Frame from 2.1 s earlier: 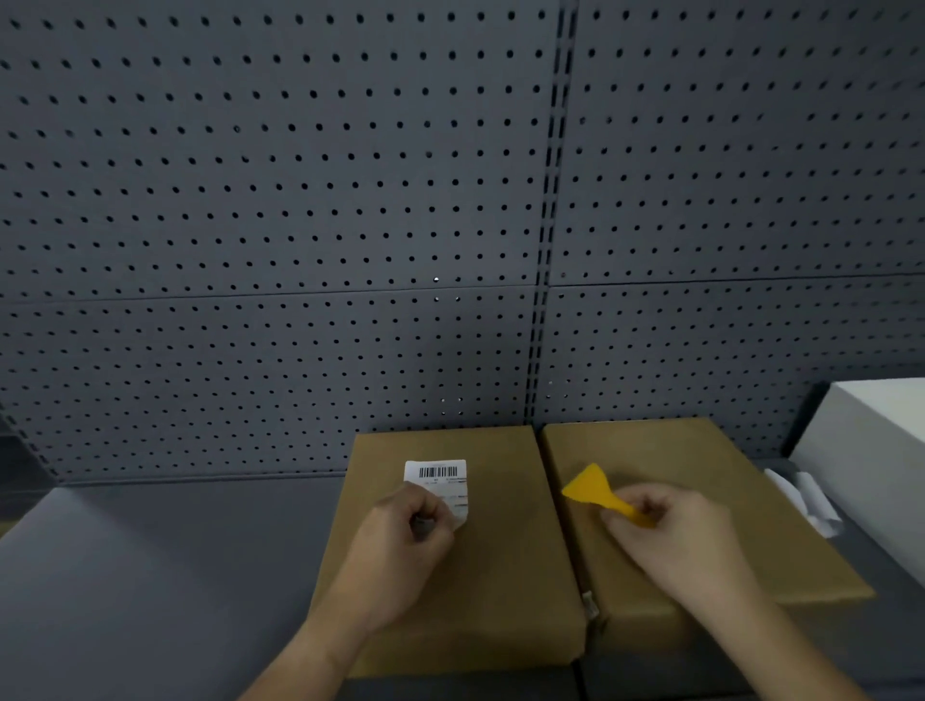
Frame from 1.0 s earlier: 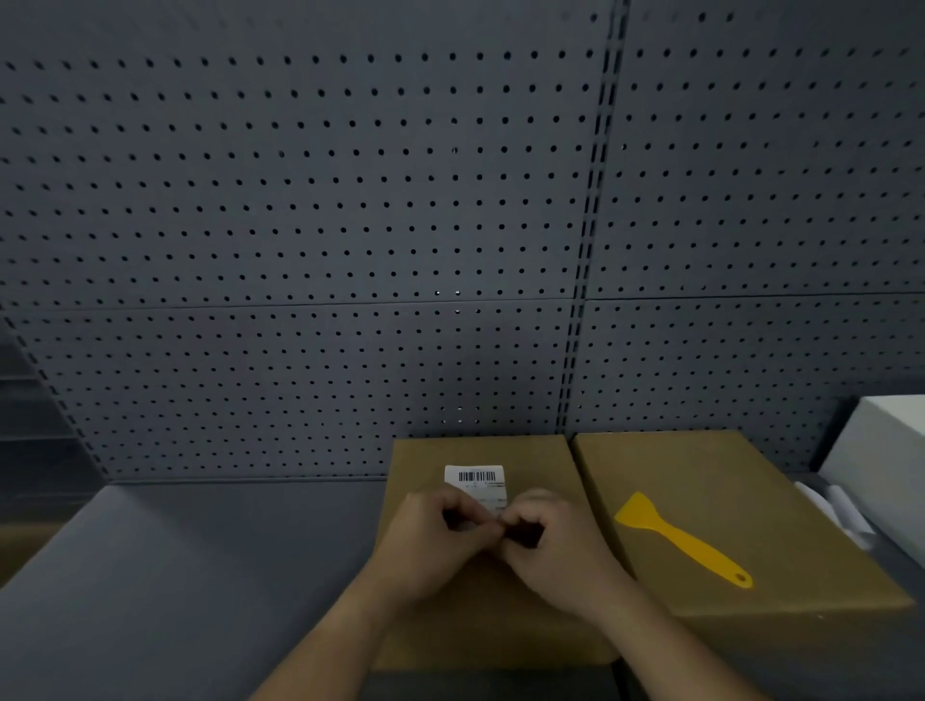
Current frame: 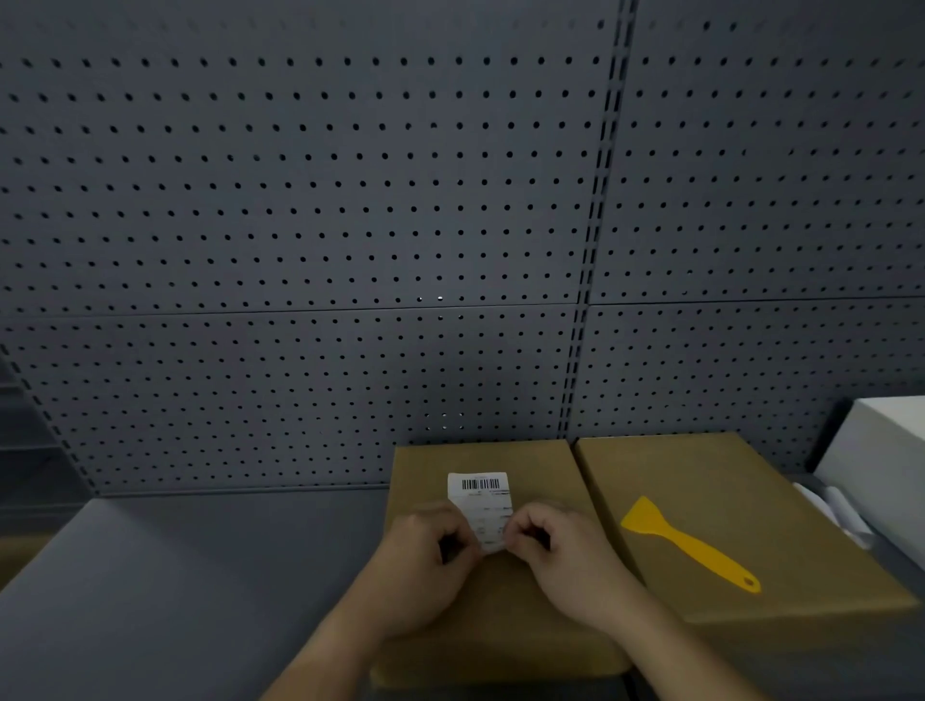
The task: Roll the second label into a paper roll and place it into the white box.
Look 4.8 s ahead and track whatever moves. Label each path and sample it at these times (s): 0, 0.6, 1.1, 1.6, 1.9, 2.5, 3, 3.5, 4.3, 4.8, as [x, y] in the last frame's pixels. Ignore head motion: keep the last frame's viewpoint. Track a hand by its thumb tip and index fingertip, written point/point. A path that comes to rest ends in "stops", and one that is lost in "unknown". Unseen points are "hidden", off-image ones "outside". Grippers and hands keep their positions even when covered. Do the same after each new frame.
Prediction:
left hand: [483, 546]/[478, 558] [485, 538]/[477, 538] [479, 526]/[469, 536] [476, 542]/[467, 533] [479, 524]/[474, 531] [475, 540]/[465, 535] [478, 523]/[472, 522] [474, 522]/[478, 509] [478, 513]/[480, 506] [471, 509]/[476, 501]
right hand: [506, 532]/[505, 542] [497, 536]/[500, 542] [488, 543]/[492, 533] [494, 532]/[498, 535] [490, 534]/[493, 535] [491, 530]/[499, 532] [492, 531]/[507, 533] [491, 520]/[509, 528] [490, 515]/[505, 526] [494, 505]/[517, 527]

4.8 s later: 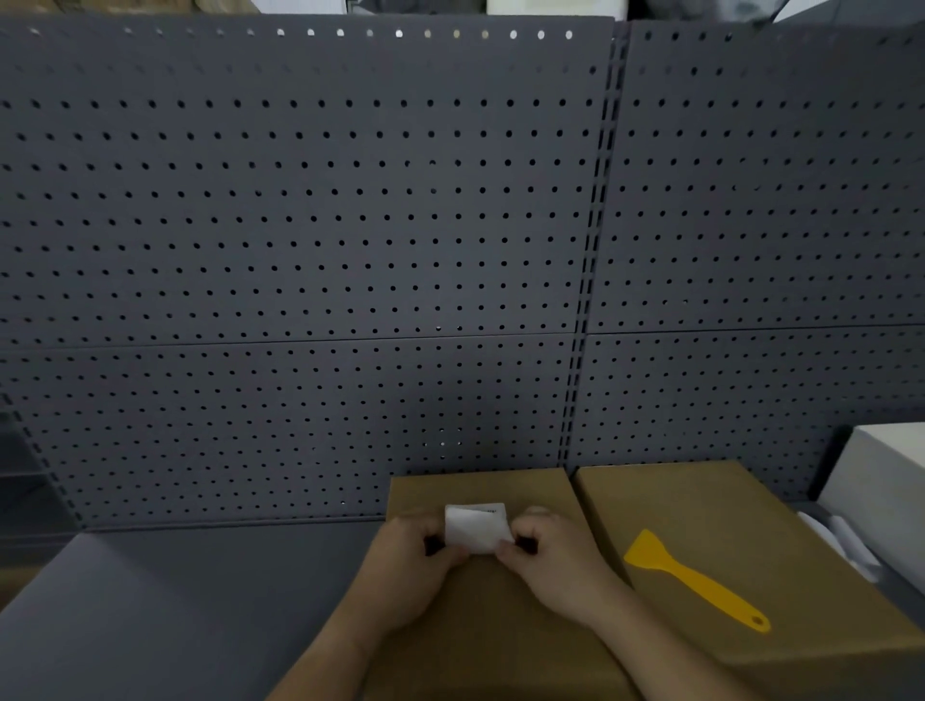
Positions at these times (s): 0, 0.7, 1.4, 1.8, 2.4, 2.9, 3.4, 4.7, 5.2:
white barcode label: [476, 528] [479, 519] [475, 519] [475, 522] [477, 514] [474, 509] [476, 510] [475, 506] [475, 501]
left hand: [471, 545]/[476, 537] [482, 538]/[482, 530] [472, 528]/[476, 506] [469, 540]/[478, 517] [466, 521]/[467, 529] [463, 519]/[468, 510] [470, 537]/[468, 504] [466, 517]/[469, 499] [471, 515]/[470, 495]
right hand: [495, 540]/[519, 564] [497, 531]/[515, 546] [495, 527]/[503, 539] [494, 532]/[498, 539] [491, 531]/[501, 543] [490, 525]/[507, 543] [490, 523]/[517, 538] [489, 525]/[511, 536] [487, 519]/[505, 528]

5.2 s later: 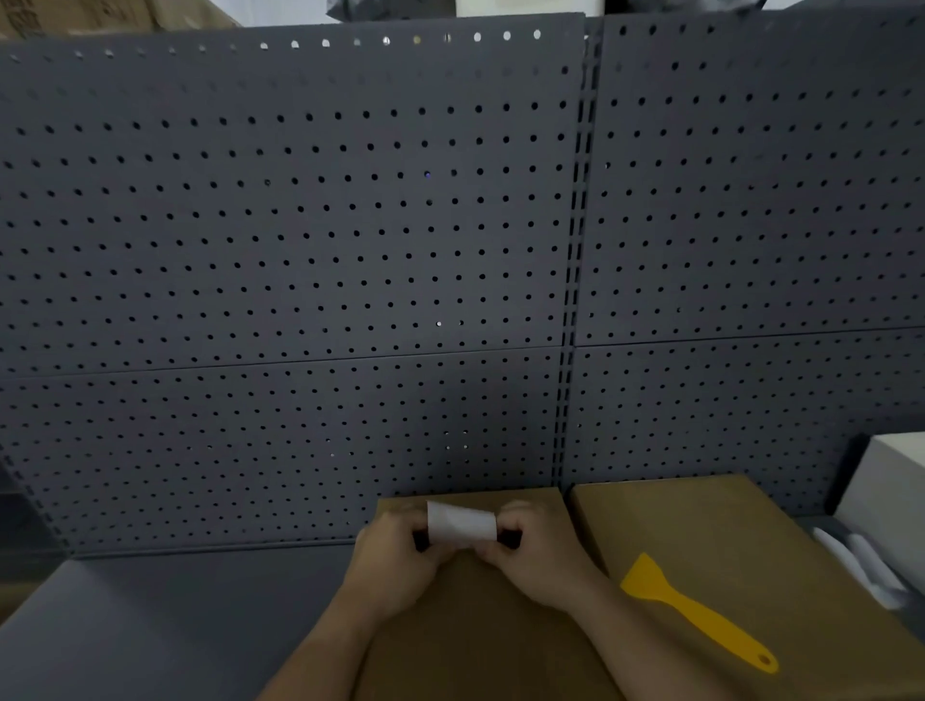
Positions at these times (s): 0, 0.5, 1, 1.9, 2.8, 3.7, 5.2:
white barcode label: [461, 525] [458, 522] [460, 520] [459, 516] [460, 504] [464, 509] outside
left hand: [456, 540]/[456, 518] [453, 540]/[455, 511] [449, 535]/[451, 521] [448, 529]/[451, 515] [443, 513]/[439, 525] [438, 501]/[458, 493] outside
right hand: [472, 544]/[492, 554] [475, 536]/[492, 548] [473, 536]/[492, 544] [474, 531]/[488, 539] [474, 519]/[477, 522] [477, 542]/[488, 447] outside

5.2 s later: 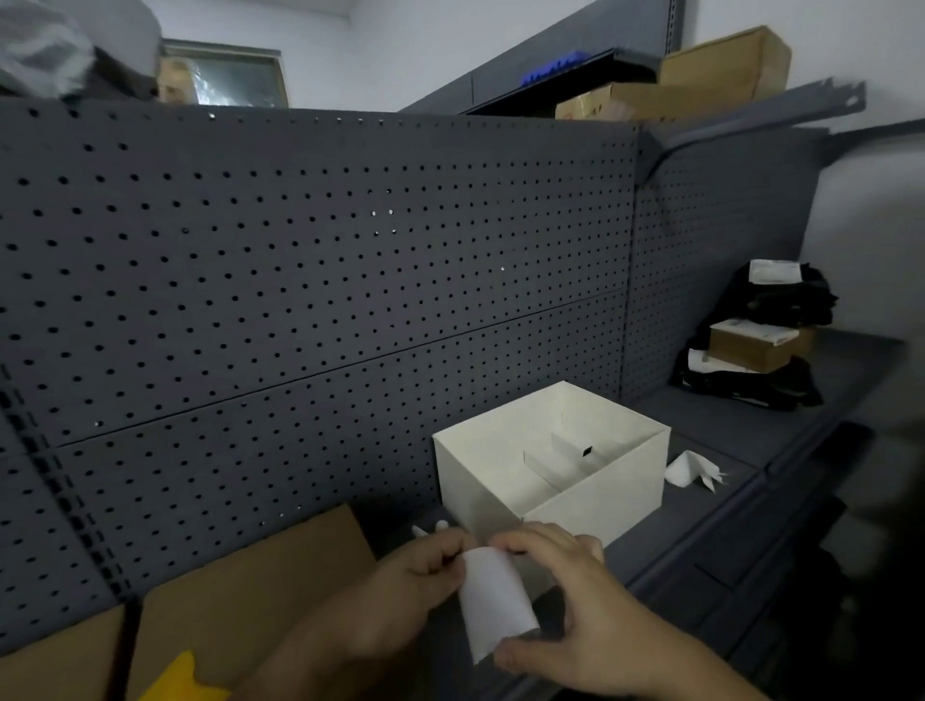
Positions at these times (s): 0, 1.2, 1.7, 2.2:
white barcode label: [496, 601] [517, 599] [523, 445] [542, 411]
curled white paper label: [431, 529] [449, 539] [454, 449] [502, 423]
left hand: [465, 559]/[492, 559] [455, 558]/[450, 521] [473, 459]/[452, 391] [532, 445]/[504, 375]
right hand: [487, 664]/[479, 541] [299, 587]/[315, 547] [507, 484]/[519, 429] [521, 430]/[549, 384]

